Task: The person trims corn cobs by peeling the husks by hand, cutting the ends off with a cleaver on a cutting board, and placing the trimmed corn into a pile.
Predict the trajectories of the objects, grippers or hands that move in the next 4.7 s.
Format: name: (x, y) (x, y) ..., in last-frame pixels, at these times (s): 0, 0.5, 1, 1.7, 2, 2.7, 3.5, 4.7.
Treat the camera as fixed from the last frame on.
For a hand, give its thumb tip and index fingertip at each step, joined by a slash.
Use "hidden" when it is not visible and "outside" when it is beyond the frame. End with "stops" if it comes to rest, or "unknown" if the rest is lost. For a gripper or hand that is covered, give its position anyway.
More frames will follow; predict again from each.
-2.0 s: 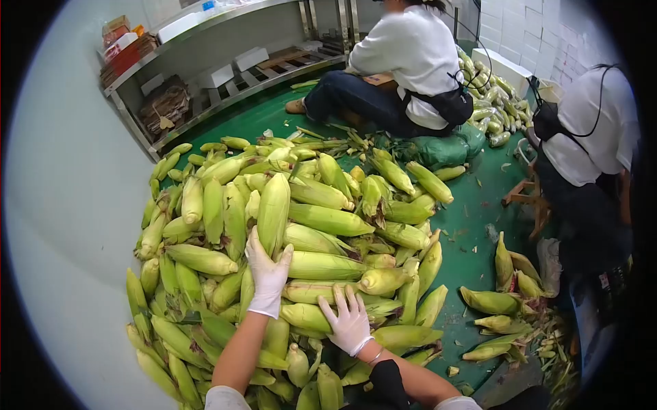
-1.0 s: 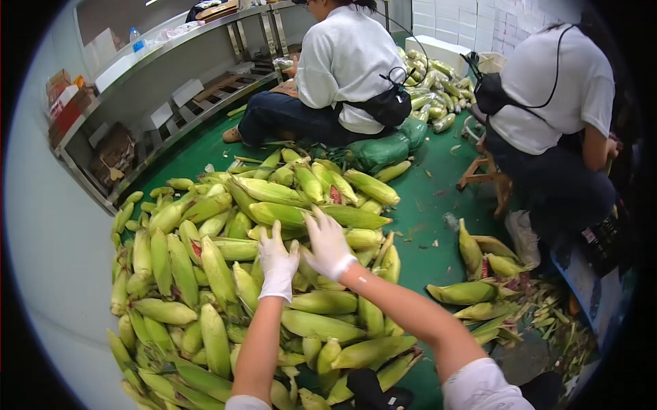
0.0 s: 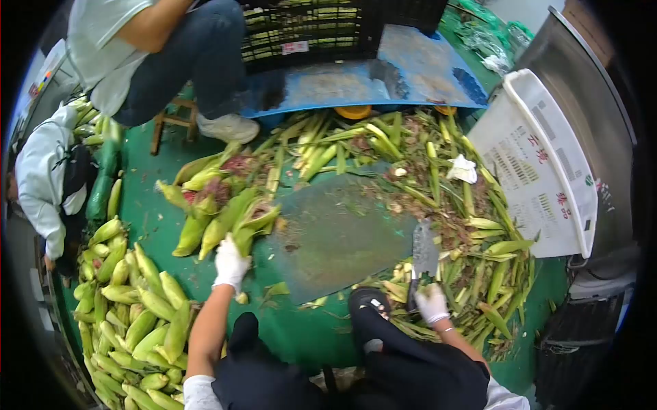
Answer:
steel cleaver with black handle: (424, 254) (428, 254) (336, 267) (350, 195) (361, 235) (371, 215) (376, 223) (374, 230)
green corn cob in husk: (244, 234) (307, 280) (330, 237) (322, 240) (321, 246) (305, 238) (299, 244) (139, 301)
left hand: (249, 259)/(227, 233) (314, 301)/(302, 290) (326, 258)/(325, 252) (320, 254)/(314, 236) (319, 263)/(313, 244) (286, 236)/(282, 226) (267, 254)/(282, 254) (122, 319)/(132, 327)
right hand: (421, 296)/(429, 289) (421, 281)/(428, 274) (370, 302)/(376, 291) (363, 247)/(373, 249) (366, 261)/(375, 269) (377, 255)/(386, 261) (376, 260)/(390, 245) (414, 265)/(420, 250)

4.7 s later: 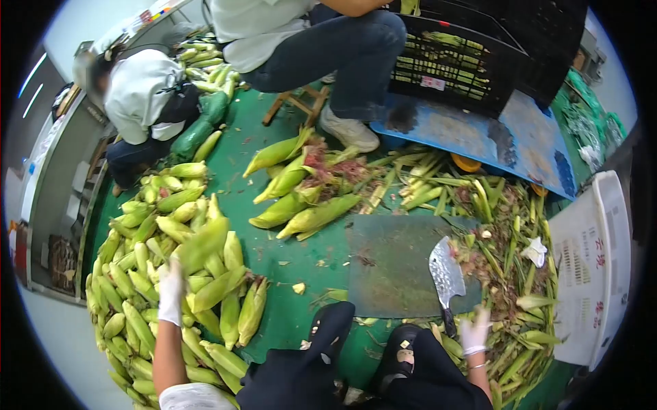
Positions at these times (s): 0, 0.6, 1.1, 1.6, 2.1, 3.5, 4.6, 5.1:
steel cleaver with black handle: (447, 277) (450, 275) (381, 270) (422, 287) (409, 272) (424, 269) (469, 284) (467, 286)
green corn cob in husk: (285, 179) (286, 175) (387, 236) (380, 262) (372, 290) (381, 284) (332, 275) (342, 274)
left hand: (174, 254)/(179, 265) (277, 191)/(269, 172) (373, 255)/(366, 241) (364, 276)/(373, 251) (396, 264)/(399, 279) (387, 270)/(389, 272) (308, 279)/(319, 251) (302, 260)/(338, 242)
right hand: (465, 320)/(476, 309) (447, 319)/(460, 311) (404, 313)/(416, 309) (425, 316)/(434, 319) (421, 304)/(431, 304) (423, 302)/(430, 310) (458, 321)/(471, 320) (354, 296)/(363, 275)

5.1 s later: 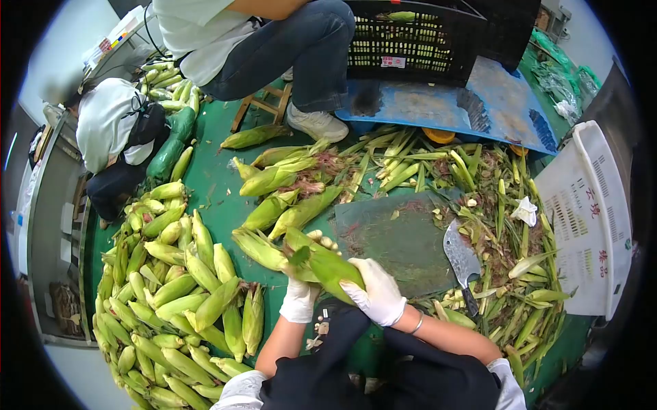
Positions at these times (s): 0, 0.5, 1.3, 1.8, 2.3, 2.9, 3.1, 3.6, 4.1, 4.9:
steel cleaver with black handle: (462, 258) (462, 258) (462, 258) (462, 258) (462, 258) (462, 258) (462, 258) (461, 254) (452, 249) (430, 214)
green corn cob in husk: (326, 266) (292, 274) hidden hidden hidden hidden hidden hidden hidden hidden
corn cob with red kernels: (259, 249) (259, 249) (269, 255) (371, 267) (414, 277) (557, 284) hidden hidden hidden hidden
green corn cob in husk: hidden hidden hidden hidden hidden hidden hidden (265, 203) (348, 241) (379, 256)
left hand: (284, 259)/(318, 235) (241, 247)/(270, 253) (260, 240)/(258, 245) (383, 283)/(368, 250) (368, 245)/(388, 247) (323, 252)/(335, 261) (306, 247)/(317, 255) (273, 224)/(256, 204) (349, 243)/(354, 232) (370, 272)/(371, 252)
right hand: (344, 287)/(349, 264) (433, 239)/(430, 237) (433, 297)/(431, 294) (380, 267)/(384, 252) (488, 294)/(480, 293) (598, 264)/(587, 265) unknown

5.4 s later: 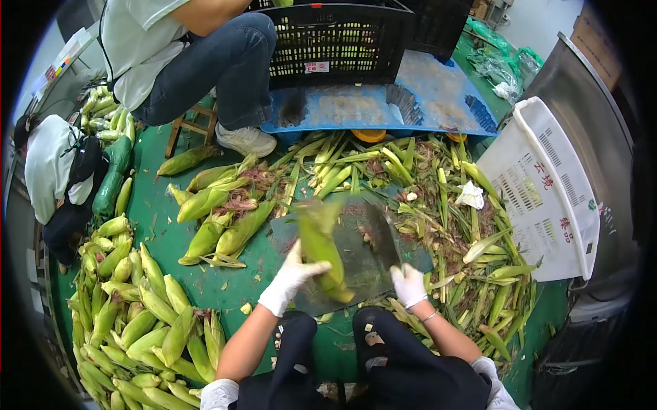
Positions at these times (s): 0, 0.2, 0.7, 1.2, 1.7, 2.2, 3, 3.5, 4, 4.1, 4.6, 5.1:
steel cleaver with black handle: (382, 236) (417, 182) (377, 249) (396, 251) (396, 251) (397, 249) (325, 260) (350, 218) (377, 216) (397, 188) (414, 239) hidden
green corn cob in husk: (322, 251) (314, 243) (303, 254) (301, 278) (294, 285) (77, 294) hidden hidden hidden hidden hidden hidden
green corn cob in husk: hidden hidden hidden hidden hidden (211, 213) (315, 235) (318, 249) (305, 241) (310, 242) (286, 257) (136, 316)
left hand: (330, 266)/(316, 240) (302, 251)/(295, 235) (285, 256)/(278, 248) (294, 289)/(294, 273) (266, 293)/(267, 278) (72, 306)/(71, 302) (317, 270)/(296, 255) (319, 270)/(310, 240) (301, 246)/(285, 227) (302, 257)/(292, 239) (266, 271)/(267, 254) (131, 335)/(123, 320)
right hand: (393, 268)/(400, 276) (415, 236)/(414, 237) (394, 273)/(403, 274) (308, 271)/(308, 246) (500, 242)/(515, 220) (414, 283)/(422, 273) (362, 293)/(372, 285) (366, 262)/(378, 264) (384, 258)/(388, 266) (396, 245)/(397, 252) (414, 266)/(417, 269) (426, 295)/(434, 288)

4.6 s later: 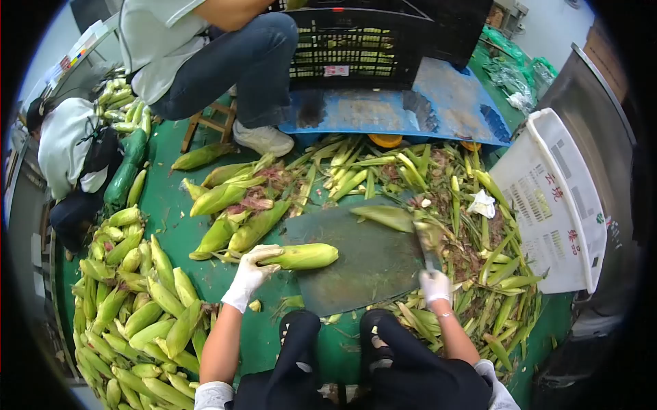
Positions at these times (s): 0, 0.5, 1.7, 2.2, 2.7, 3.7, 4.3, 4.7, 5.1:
steel cleaver with black handle: (425, 244) hidden (385, 255) (385, 255) (371, 263) (364, 247) (386, 232) (472, 257) (459, 266)
green corn cob in husk: (300, 256) (143, 306) (555, 170) hidden hidden hidden hidden hidden hidden
large green corn cob in husk: (216, 238) (216, 238) (216, 238) (230, 234) (302, 279) (322, 255) (321, 257) (285, 266) (254, 285)
left hand: (279, 268)/(281, 251) (137, 324)/(130, 309) (235, 272)/(229, 260) (229, 252)/(215, 235) (303, 266)/(316, 270) (332, 267)/(318, 246) (303, 284)/(295, 256) (265, 288)/(254, 263) (230, 309)/(222, 288)
right hand: (424, 271)/(427, 275) (433, 301)/(442, 294) (537, 229)/(527, 212) (409, 304)/(421, 288) (398, 315)/(405, 310) (379, 283)/(384, 290) (387, 270)/(389, 276) (458, 289)/(456, 293) (455, 302)/(457, 305)

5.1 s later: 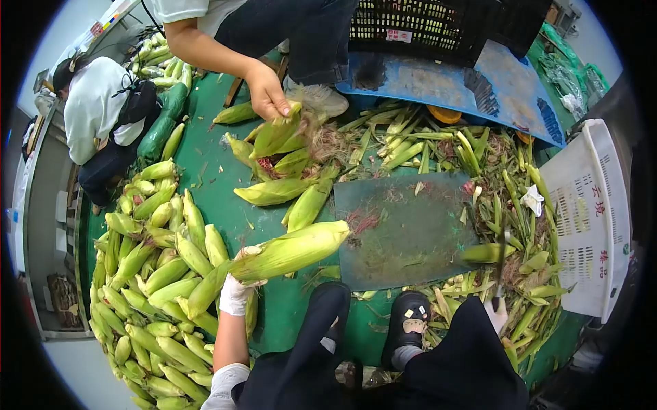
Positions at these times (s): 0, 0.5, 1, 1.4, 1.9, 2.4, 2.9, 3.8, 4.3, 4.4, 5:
steel cleaver with black handle: (501, 261) (457, 238) (451, 240) (451, 240) (451, 240) (451, 240) (451, 240) (390, 221) (446, 176) (434, 206) (508, 179)
large green corn cob in husk: (293, 251) (318, 263) (328, 267) (328, 266) (359, 265) (335, 269) (126, 256) hidden hidden hidden hidden
green corn cob with long silk: hidden (301, 167) (301, 167) (301, 167) (301, 167) (301, 167) (301, 167) (392, 229) (386, 226) (386, 226) (374, 219)
left hand: (265, 276)/(259, 252) (287, 293)/(284, 259) (292, 298)/(287, 261) (285, 297)/(278, 259) (293, 271)/(313, 233) (307, 278)/(306, 242) (144, 237)/(136, 226) (372, 258)/(360, 238) (379, 243)/(386, 213) (378, 244)/(385, 214) (359, 226)/(349, 213)
right hand: (489, 299)/(490, 302) (458, 290)/(468, 282) (504, 340)/(476, 360) (452, 305)/(449, 294) (400, 294)/(402, 261) (411, 287)/(407, 264) (451, 292)/(466, 280) (429, 272)/(433, 267) (446, 245)/(455, 247) (434, 250)/(443, 250) (471, 238)/(466, 247)

